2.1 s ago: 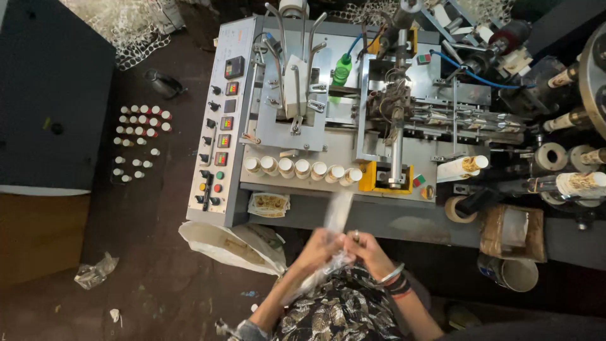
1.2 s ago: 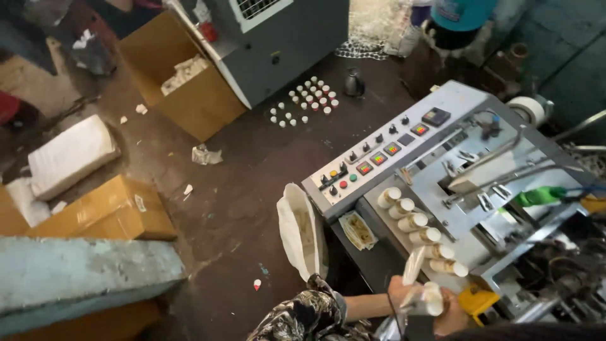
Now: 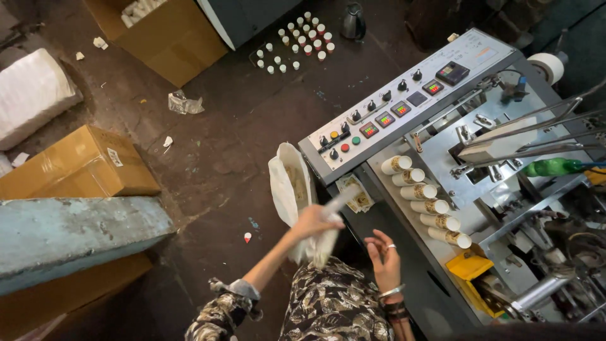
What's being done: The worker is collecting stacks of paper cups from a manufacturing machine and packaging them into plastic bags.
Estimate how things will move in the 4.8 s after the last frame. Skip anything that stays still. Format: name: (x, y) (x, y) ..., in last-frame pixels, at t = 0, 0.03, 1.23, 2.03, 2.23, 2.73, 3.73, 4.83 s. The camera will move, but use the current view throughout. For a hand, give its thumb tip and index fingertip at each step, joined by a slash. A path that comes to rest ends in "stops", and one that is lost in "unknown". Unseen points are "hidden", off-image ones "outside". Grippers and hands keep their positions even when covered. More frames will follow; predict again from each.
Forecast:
bundle of clear plastic bags: (336, 204) (329, 202) (387, 225) (406, 223) (416, 239) (413, 256) (391, 233) (299, 186)
short stack of paper cups: (450, 237) (450, 237) (450, 237) (450, 237) (450, 237) (450, 237) (350, 281) hidden
clear plastic bag: hidden hidden (392, 249) (396, 272) (366, 273) (367, 287) (352, 281) hidden
left hand: (340, 227)/(331, 222) (334, 220)/(326, 215) (389, 250)/(391, 249) (413, 250)/(414, 250) (406, 263)/(398, 262) (408, 276)/(401, 279) (390, 261)/(392, 259) (301, 197)/(299, 186)
right hand: (370, 245)/(373, 232) (372, 244)/(374, 231) (401, 249)/(400, 252) (423, 260)/(423, 249) (430, 266)/(419, 265) (419, 295)/(407, 292) (388, 260)/(377, 255) (383, 258)/(380, 251)

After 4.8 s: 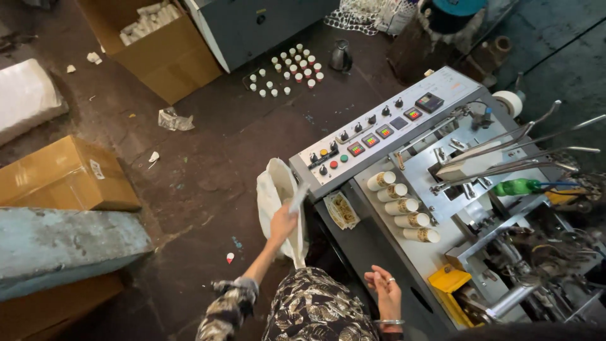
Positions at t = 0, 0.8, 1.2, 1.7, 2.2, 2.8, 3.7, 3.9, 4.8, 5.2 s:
bundle of clear plastic bags: (296, 201) (381, 241) (386, 239) (396, 252) (402, 280) (386, 252) (365, 241) (335, 232) (362, 259) (368, 247)
short stack of paper cups: (421, 234) (421, 234) (421, 234) (421, 234) (421, 234) (418, 255) (326, 277) (305, 256) hidden hidden
clear plastic bag: hidden (384, 268) (383, 275) (380, 289) (367, 295) (397, 276) (328, 276) (305, 256) hidden hidden
left hand: (298, 212)/(297, 201) (378, 256)/(375, 264) (391, 255)/(391, 265) (395, 278)/(391, 284) (382, 303)/(383, 304) (401, 247)/(399, 250) (357, 269)/(361, 255) (329, 248)/(326, 236) (352, 279)/(352, 268) (360, 262)/(359, 269)
right hand: (378, 272)/(374, 266) (397, 268)/(395, 272) (419, 281)/(408, 269) (415, 287)/(403, 285) (391, 309)/(383, 307) (424, 251)/(425, 243) (347, 264)/(349, 260) (347, 262)/(351, 251) (362, 264)/(363, 262) (386, 263)/(380, 271)

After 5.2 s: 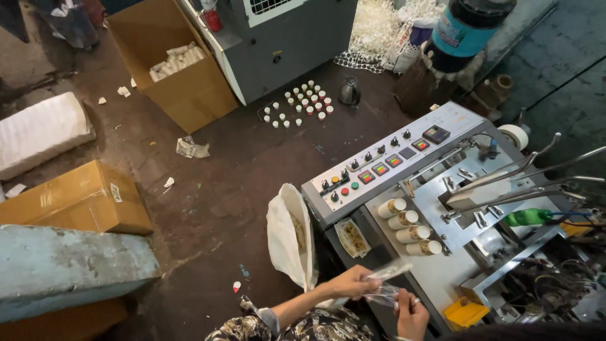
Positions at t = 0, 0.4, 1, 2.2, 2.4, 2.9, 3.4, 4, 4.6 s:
bundle of clear plastic bags: (386, 274) (392, 275) (389, 265) (388, 254) (376, 267) (367, 271) (350, 268) (297, 235) (390, 267)
short stack of paper cups: (423, 248) (423, 248) (423, 248) (411, 253) (400, 278) (330, 313) (322, 301) hidden hidden
clear plastic bag: (383, 296) (391, 316) (383, 308) (393, 266) (387, 288) (332, 312) (322, 298) hidden hidden
left hand: (379, 289)/(378, 296) (386, 289)/(385, 296) (394, 284)/(389, 289) (406, 255)/(405, 256) (389, 270)/(390, 272) (368, 289)/(369, 291) (351, 285)/(353, 272) (299, 244)/(299, 235) (392, 285)/(385, 292)
right hand: (403, 293)/(397, 301) (405, 297)/(402, 291) (407, 297)/(406, 297) (430, 255)/(430, 248) (409, 278)/(407, 266) (360, 295)/(349, 300) (354, 286)/(355, 275) (373, 292)/(370, 286) (406, 292)/(399, 304)

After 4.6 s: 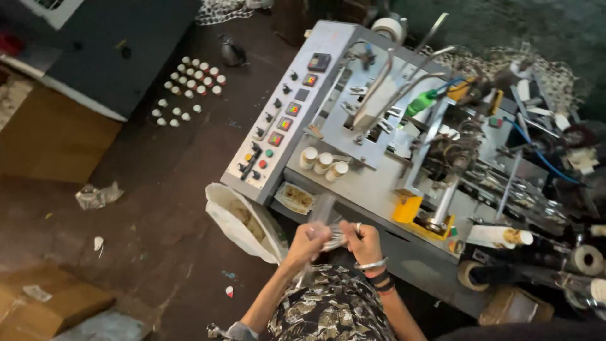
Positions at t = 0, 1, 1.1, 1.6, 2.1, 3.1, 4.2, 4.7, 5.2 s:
bundle of clear plastic bags: (321, 216) (326, 219) (327, 218) (325, 216) (316, 202) (312, 222) (262, 231) (280, 227) (297, 223)
short stack of paper cups: (337, 170) (337, 170) (337, 170) (337, 170) (338, 192) (307, 265) hidden hidden hidden
clear plastic bag: (332, 239) (336, 255) (331, 258) (329, 249) (331, 214) (306, 264) hidden hidden hidden
left hand: (329, 231)/(328, 239) (336, 238)/(337, 244) (335, 237)/(336, 245) (328, 232)/(329, 236) (325, 194)/(327, 196) (318, 240)/(317, 235) (272, 237)/(268, 239) unknown
right hand: (344, 228)/(345, 241) (362, 230)/(356, 240) (359, 234)/(353, 242) (345, 237)/(341, 236) (345, 182)/(345, 182) (318, 238)/(317, 225) (408, 301)/(413, 300) outside outside

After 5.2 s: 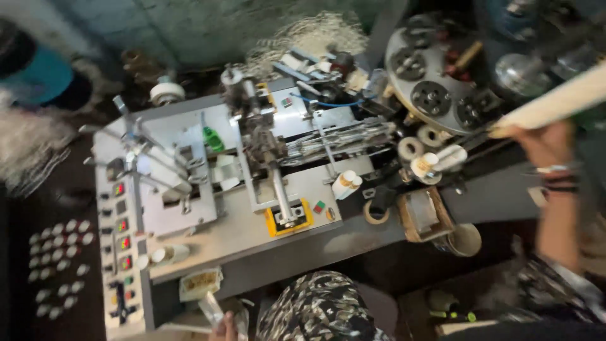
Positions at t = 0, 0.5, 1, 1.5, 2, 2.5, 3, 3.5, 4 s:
bundle of clear plastic bags: (213, 311) (245, 270) (229, 311) outside (174, 334) (168, 338) (180, 325) (195, 309) (183, 338)
long stack of paper cups: (554, 104) (342, 239) (301, 267) (247, 293) (215, 326) (201, 329) (222, 311) (226, 280) (193, 324)
left hand: (230, 309)/(234, 318) (253, 277)/(252, 246) (242, 323)/(240, 296) outside/(207, 308) outside/(187, 319) outside/(178, 324) (184, 331)/(196, 307) (197, 307)/(212, 302) (179, 325)/(194, 318)
right hand: (512, 129)/(523, 116) (336, 274)/(334, 258) (303, 255)/(313, 227) (217, 282)/(215, 278) (205, 258)/(212, 237) (207, 254)/(211, 240) (220, 288)/(218, 282) (211, 300)/(219, 284) (215, 250)/(224, 236)

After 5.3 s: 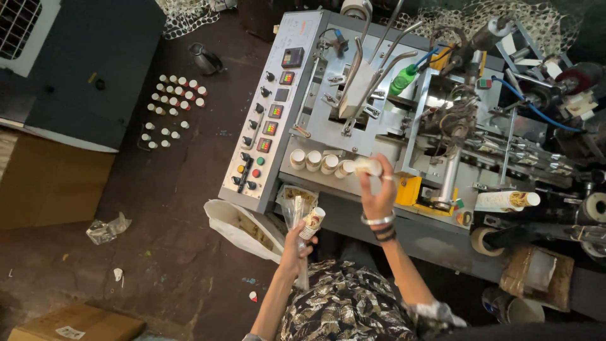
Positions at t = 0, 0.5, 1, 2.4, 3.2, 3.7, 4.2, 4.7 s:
bundle of clear plastic bags: (297, 227) (323, 221) (334, 218) (342, 234) (319, 197) (319, 214) (301, 221) (240, 230)
long stack of paper cups: (311, 224) (362, 207) (388, 193) stops
short stack of paper cups: (345, 169) (345, 169) (345, 169) (345, 169) (345, 189) (297, 288) (305, 268) hidden
clear plastic bag: hidden hidden hidden (334, 269) (336, 200) (299, 287) (304, 268) hidden
left hand: (301, 222)/(312, 220) (317, 224)/(329, 217) (336, 234)/(324, 212) (346, 253)/(344, 258) (332, 191)/(334, 190) (333, 230)/(334, 232) (314, 237)/(319, 233) (253, 226)/(247, 227)
right hand: (358, 174)/(372, 158) (356, 210)/(376, 191) (364, 220)/(374, 202) (343, 254)/(342, 261) (349, 183)/(346, 177) (318, 254)/(310, 261) (316, 231)/(313, 225) (342, 220)/(339, 212)

